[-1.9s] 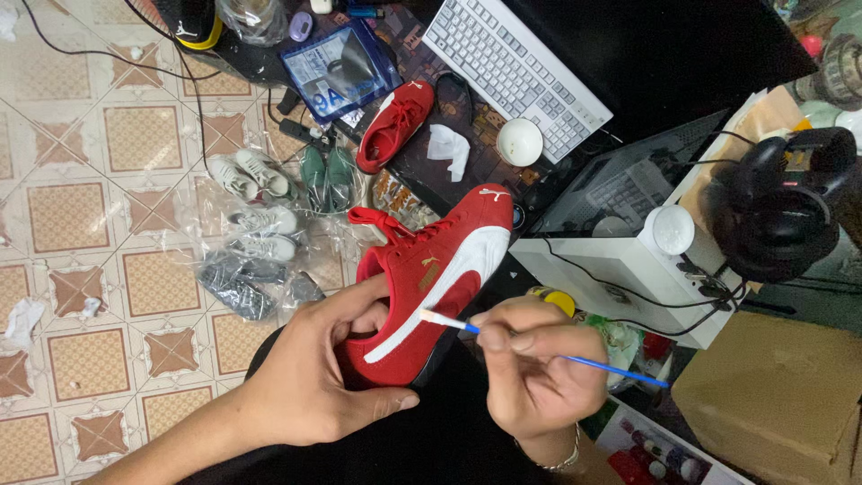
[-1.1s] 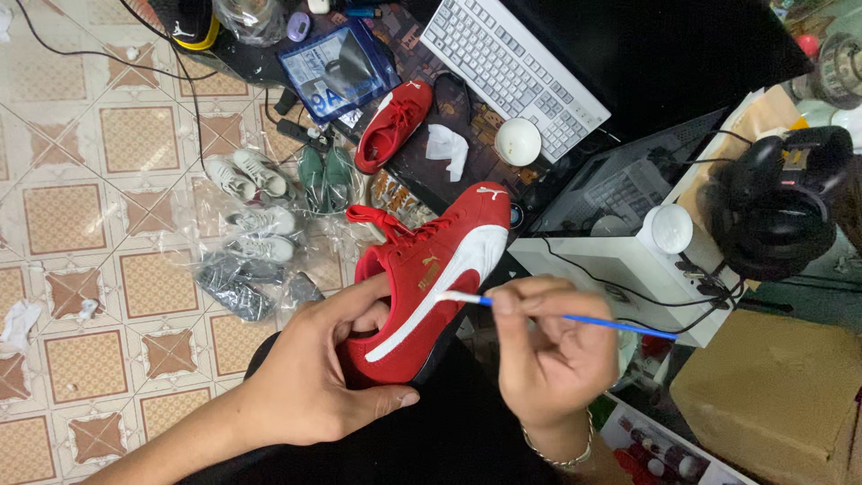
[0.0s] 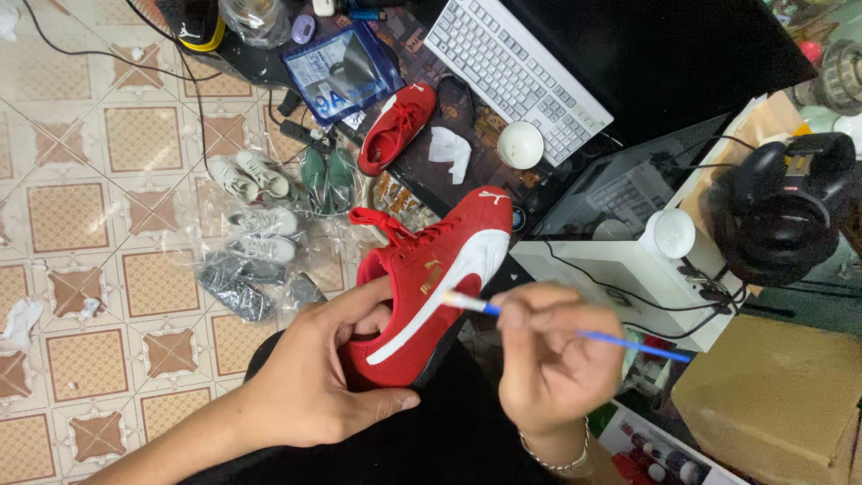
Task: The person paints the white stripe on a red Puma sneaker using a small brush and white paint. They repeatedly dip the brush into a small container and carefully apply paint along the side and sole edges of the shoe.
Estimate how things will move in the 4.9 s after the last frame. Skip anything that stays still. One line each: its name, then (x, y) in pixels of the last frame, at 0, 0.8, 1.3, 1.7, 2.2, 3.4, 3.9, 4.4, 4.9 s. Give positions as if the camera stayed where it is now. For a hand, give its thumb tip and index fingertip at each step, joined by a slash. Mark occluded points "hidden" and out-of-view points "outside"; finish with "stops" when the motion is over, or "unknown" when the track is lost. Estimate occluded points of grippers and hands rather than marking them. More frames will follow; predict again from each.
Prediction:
red Puma sneaker with white stripe: (432, 284) (425, 282) (382, 270) (397, 265) (400, 267) (416, 281) stops
small blue-handled paintbrush: (566, 330) (524, 361) (771, 309) (727, 273) (732, 272) (512, 368) (512, 386) (525, 361) (531, 366)
left hand: (412, 405)/(426, 282) (415, 401)/(422, 280) (389, 370)/(373, 256) (387, 362)/(383, 254) (393, 365)/(387, 257) (427, 397)/(427, 274) (422, 401)/(426, 276) (421, 407)/(425, 272) (420, 408)/(428, 274)
right hand: (514, 304)/(544, 307) (464, 338)/(502, 345) (744, 273)/(765, 287) (706, 262)/(717, 265) (713, 260)/(724, 264) (464, 341)/(497, 347) (460, 351)/(494, 354) (474, 331)/(505, 336) (480, 330)/(512, 335)

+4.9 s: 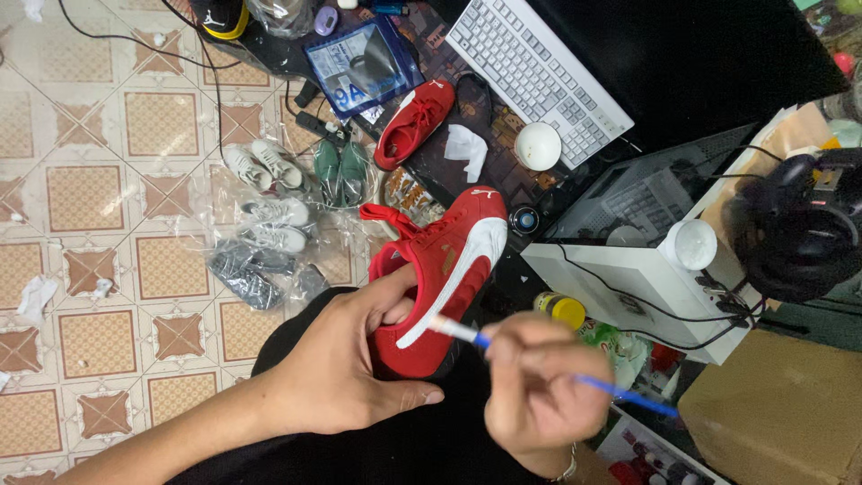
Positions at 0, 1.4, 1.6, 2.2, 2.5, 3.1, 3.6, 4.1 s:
red Puma sneaker with white stripe: (439, 282) (437, 281) (437, 281) (438, 285) (436, 285) (414, 273) (364, 233) (335, 272)
small blue-handled paintbrush: (554, 369) (528, 388) (535, 378) (559, 347) (565, 329) (571, 275) (570, 262) (462, 259)
left hand: (438, 405)/(451, 271) (436, 406)/(450, 275) (434, 403)/(446, 270) (429, 413)/(447, 269) (428, 414)/(441, 272) (395, 406)/(408, 283) (340, 372)/(351, 317) (236, 340)/(273, 308)
right hand: (501, 330)/(536, 337) (471, 352)/(505, 365) (484, 343)/(517, 352) (513, 316)/(544, 324) (523, 299)/(554, 305) (543, 254)/(566, 262) (559, 239)/(563, 237) (416, 256)/(429, 200)

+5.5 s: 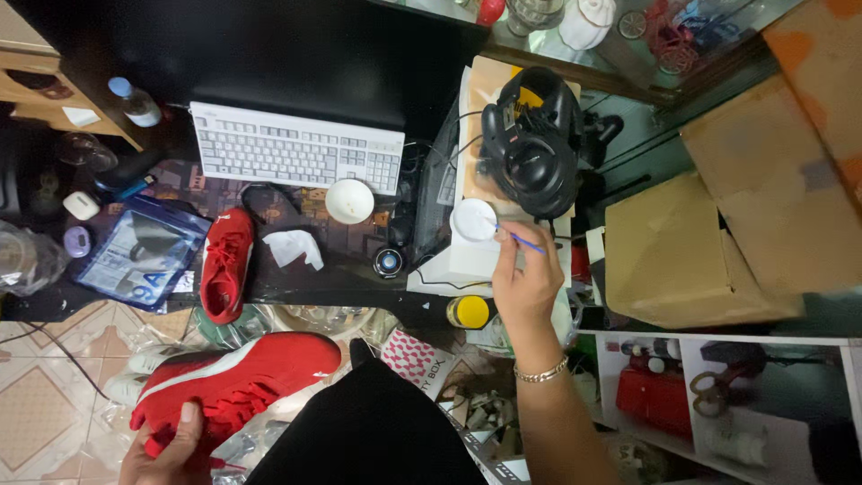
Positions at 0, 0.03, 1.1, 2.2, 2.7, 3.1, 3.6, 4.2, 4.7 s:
red Puma sneaker with white stripe: (232, 385) (233, 384) (258, 352) (156, 450) outside outside outside outside outside
small blue-handled paintbrush: (513, 237) (513, 236) (544, 232) (334, 451) outside outside outside outside outside
left hand: (200, 410)/(193, 389) (198, 408)/(192, 391) (219, 372)/(221, 347) (100, 419)/(140, 410) (38, 473)/(95, 458) outside outside outside outside
right hand: (507, 231)/(509, 224) (506, 231)/(509, 223) (534, 227)/(546, 221) (307, 455)/(346, 434) outside/(310, 483) (267, 484)/(304, 467) outside outside outside

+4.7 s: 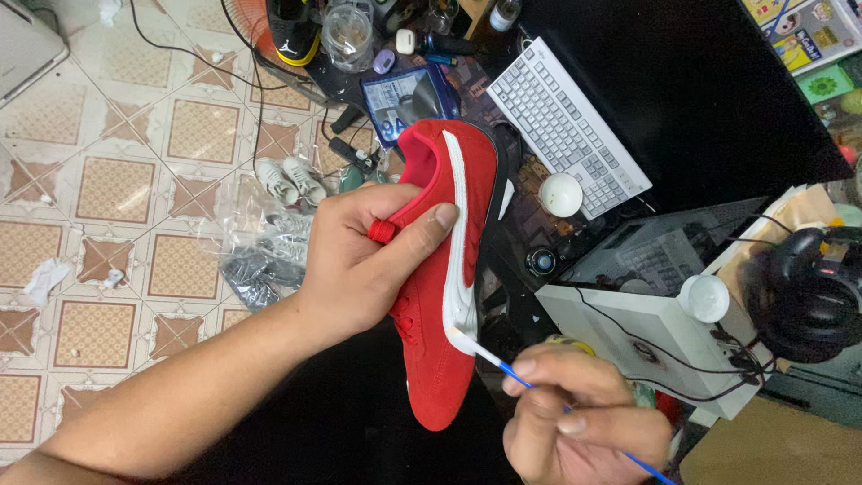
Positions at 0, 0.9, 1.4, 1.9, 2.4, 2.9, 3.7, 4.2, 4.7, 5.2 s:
red Puma sneaker with white stripe: (447, 267) (442, 266) (442, 271) (438, 270) (437, 269) (438, 268) (438, 253) (401, 245) (392, 226) (379, 245)
small blue-handled paintbrush: (566, 408) (558, 408) (564, 402) (583, 411) (583, 404) (580, 400) (595, 372) (766, 389) (761, 380) (749, 370)
left hand: (448, 212)/(452, 239) (448, 220)/(447, 246) (447, 223)/(446, 252) (439, 223)/(443, 246) (439, 225)/(444, 240) (436, 224)/(438, 239) (422, 213)/(429, 223) (388, 225)/(389, 225) (389, 236)/(380, 231) (386, 260)/(378, 249)
right hand: (528, 385)/(578, 403) (520, 383)/(569, 402) (521, 373)/(575, 390) (535, 361)/(582, 383) (532, 361)/(578, 379) (531, 364)/(575, 383) (570, 350)/(604, 367) (747, 358)/(760, 375) (742, 348)/(758, 368) (737, 339)/(746, 356)

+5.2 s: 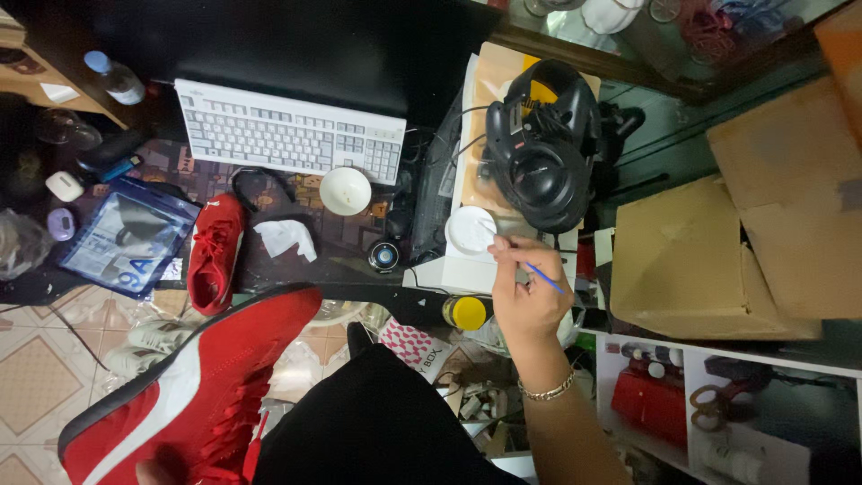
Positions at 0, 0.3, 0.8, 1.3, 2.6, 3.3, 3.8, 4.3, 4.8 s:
red Puma sneaker with white stripe: (191, 397) (188, 407) (189, 431) outside outside outside outside outside outside
small blue-handled paintbrush: (523, 260) (522, 259) (524, 253) (459, 432) outside outside outside outside outside
left hand: (206, 409)/(202, 395) (220, 417)/(214, 400) (249, 463)/(246, 417) outside/(232, 472) outside outside outside outside outside
right hand: (498, 239)/(511, 251) (498, 242)/(509, 249) (501, 242)/(515, 248) (442, 420)/(477, 412) outside outside outside outside outside

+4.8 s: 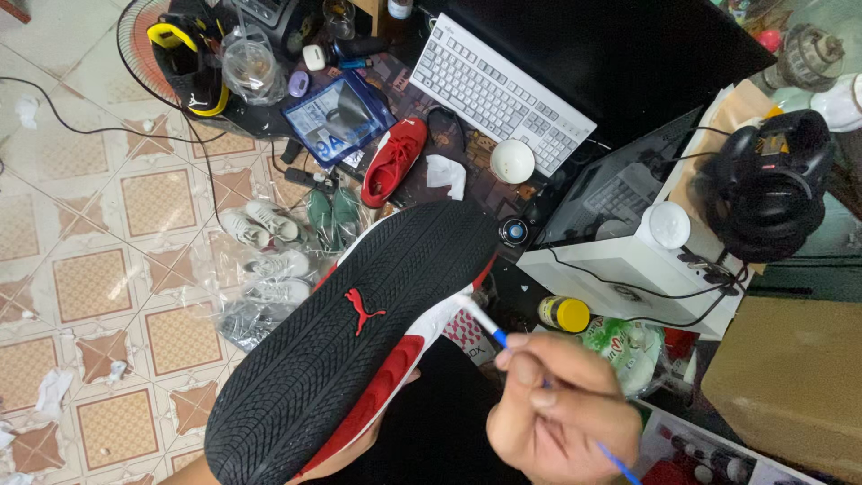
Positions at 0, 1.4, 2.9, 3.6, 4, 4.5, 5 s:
red Puma sneaker with white stripe: (350, 344) (348, 337) (347, 332) (346, 329) (313, 314) (337, 278) (346, 277)
small blue-handled paintbrush: (548, 387) (549, 387) (546, 393) (567, 379) (715, 334) (722, 271) (716, 270)
left hand: (408, 383)/(419, 342) (405, 384)/(410, 334) (410, 378)/(407, 330) (410, 382)/(397, 329) (371, 362)/(360, 312) (381, 336)/(375, 297) (391, 339)/(385, 301)
right hand: (513, 358)/(557, 377) (503, 361)/(546, 373) (499, 368)/(539, 382) (528, 327)/(571, 352) (685, 297)/(720, 316) (703, 247)/(711, 259) (698, 251)/(711, 263)

